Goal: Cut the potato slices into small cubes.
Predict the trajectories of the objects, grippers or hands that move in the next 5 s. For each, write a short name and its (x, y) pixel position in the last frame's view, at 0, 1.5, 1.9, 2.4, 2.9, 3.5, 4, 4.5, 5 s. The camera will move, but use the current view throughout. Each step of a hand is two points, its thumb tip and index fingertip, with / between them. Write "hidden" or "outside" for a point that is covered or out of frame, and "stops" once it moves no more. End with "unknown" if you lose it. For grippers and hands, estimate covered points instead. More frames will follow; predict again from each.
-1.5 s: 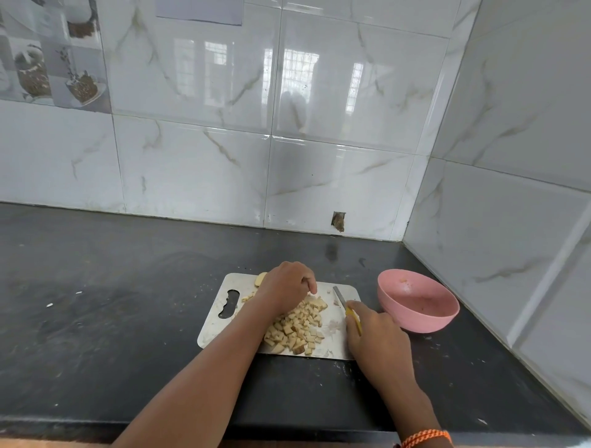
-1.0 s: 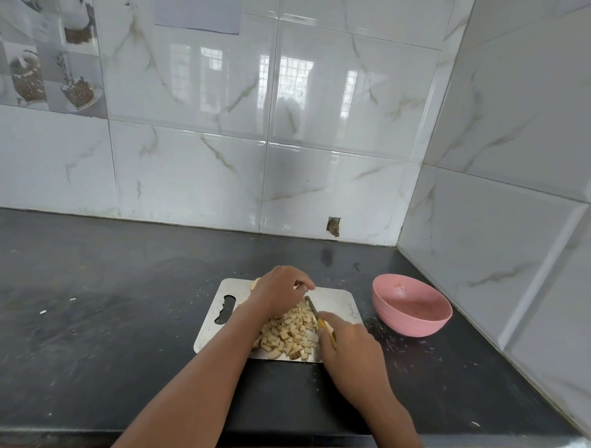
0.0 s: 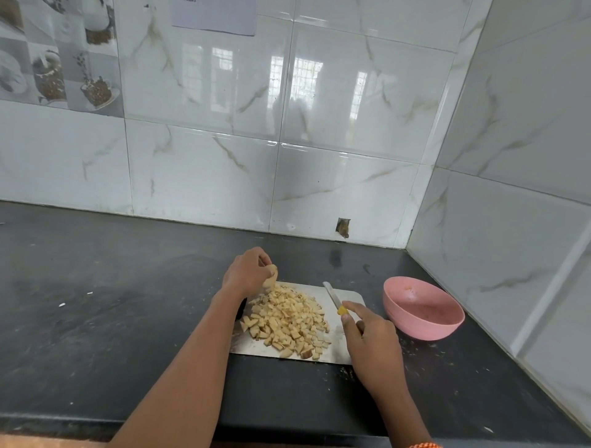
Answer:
small knife with yellow handle: (341, 308) (354, 308) (348, 312) (343, 316) (344, 324) (346, 313) (339, 314) (347, 333) (340, 311)
potato slices: (270, 275) (331, 301) stops
left hand: (270, 270)/(270, 265) (337, 300)/(331, 292) (333, 303)/(323, 297) (332, 302)/(322, 303) (330, 296)/(318, 304) (328, 299)/(317, 306) (326, 297)/(315, 309) (329, 298)/(319, 301) (323, 298)/(309, 309)
right hand: (346, 313)/(341, 298) (359, 312)/(358, 299) (350, 314)/(347, 301) (344, 317)/(341, 317) (346, 329)/(345, 334) (349, 317)/(345, 305) (341, 316)/(337, 313) (349, 340)/(345, 332) (343, 314)/(337, 304)

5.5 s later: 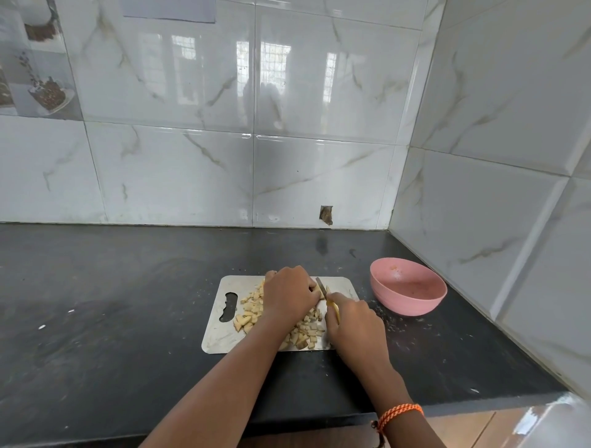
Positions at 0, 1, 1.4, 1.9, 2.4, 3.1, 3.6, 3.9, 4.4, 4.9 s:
small knife with yellow handle: (328, 299) (335, 315) (337, 319) (331, 299) (323, 299) (335, 310) (325, 299) (324, 302) (339, 310) (327, 303)
left hand: (313, 288)/(301, 301) (313, 285)/(303, 299) (312, 287)/(305, 299) (309, 287)/(304, 299) (307, 287)/(302, 302) (309, 287)/(305, 301) (305, 287)/(303, 300) (312, 286)/(310, 292) (304, 291)/(306, 301) (298, 286)/(302, 295)
right hand: (331, 302)/(326, 295) (338, 324)/(335, 315) (339, 329)/(335, 318) (334, 302)/(330, 296) (325, 303)/(323, 301) (339, 315)/(333, 302) (327, 304)/(323, 297) (326, 308)/(324, 306) (343, 317)/(336, 300) (331, 307)/(325, 296)

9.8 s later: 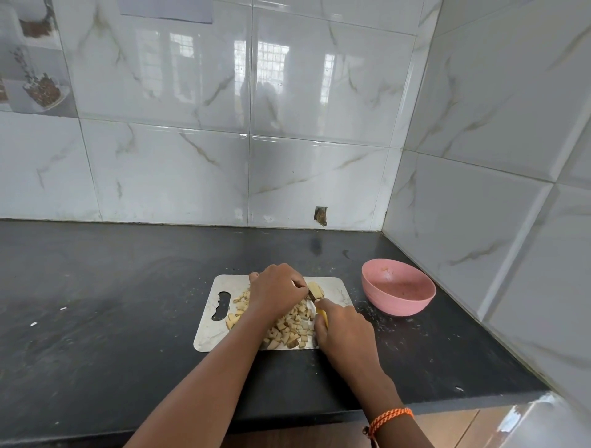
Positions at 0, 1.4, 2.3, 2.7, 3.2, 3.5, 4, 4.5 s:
small knife with yellow handle: (318, 308) (325, 307) (346, 291) (346, 292) (343, 296) (339, 297) (337, 297) (326, 295)
left hand: (301, 286)/(305, 293) (306, 289)/(302, 295) (308, 281)/(322, 280) (314, 287)/(328, 288) (318, 282)/(316, 286) (317, 277)/(313, 281) (322, 287)/(316, 278) (319, 286)/(313, 288)
right hand: (317, 308)/(315, 296) (328, 310)/(323, 302) (351, 295)/(347, 287) (351, 296)/(346, 291) (347, 296)/(344, 285) (346, 298)/(341, 293) (341, 299)/(337, 294) (330, 307)/(326, 302)

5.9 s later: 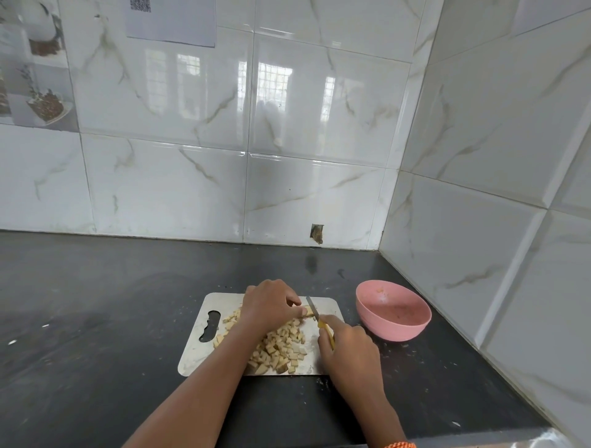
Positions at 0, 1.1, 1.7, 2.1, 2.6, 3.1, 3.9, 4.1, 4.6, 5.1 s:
small knife with yellow handle: (320, 322) (328, 331) (314, 325) (317, 331) (321, 324) (309, 324) (322, 331) (313, 321) (305, 324) (316, 340)
left hand: (306, 306)/(300, 304) (306, 306)/(299, 301) (304, 307)/(297, 308) (303, 305)/(294, 309) (300, 296)/(293, 303) (295, 303)/(295, 307) (298, 301)/(296, 303) (282, 295)/(284, 302) (288, 301)/(290, 307) (290, 303)/(287, 307)
right hand: (324, 326)/(319, 314) (332, 340)/(328, 330) (317, 330)/(314, 326) (320, 336)/(317, 333) (327, 330)/(322, 322) (312, 327)/(310, 320) (327, 340)/(321, 324) (316, 325)/(313, 317) (307, 328)/(304, 318) (320, 348)/(314, 335)

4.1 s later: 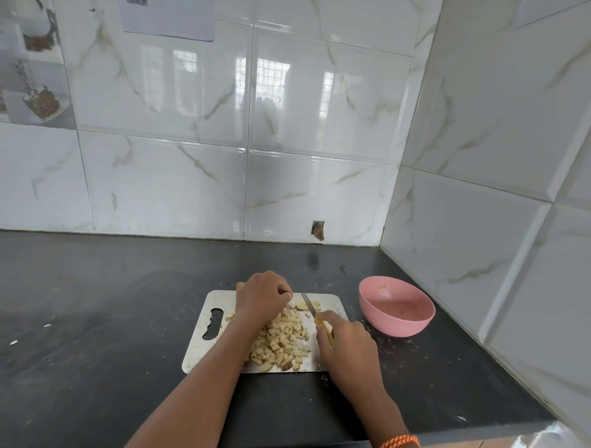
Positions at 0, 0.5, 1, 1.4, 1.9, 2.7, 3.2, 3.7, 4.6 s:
small knife with yellow handle: (317, 318) (309, 321) (320, 336) (332, 318) (327, 325) (296, 316) (308, 316) (321, 310) (320, 316)
left hand: (284, 292)/(287, 299) (291, 298)/(293, 304) (293, 300)/(290, 304) (287, 291)/(294, 300) (273, 290)/(294, 293) (287, 272)/(301, 275) (300, 293)/(302, 291) (278, 284)/(284, 280) (224, 297)/(251, 305)
right hand: (320, 322)/(316, 314) (311, 325)/(308, 315) (325, 345)/(318, 332) (334, 320)/(332, 313) (333, 332)/(326, 316) (300, 322)/(294, 308) (319, 321)/(310, 306) (326, 314)/(319, 301) (324, 318)/(319, 303)

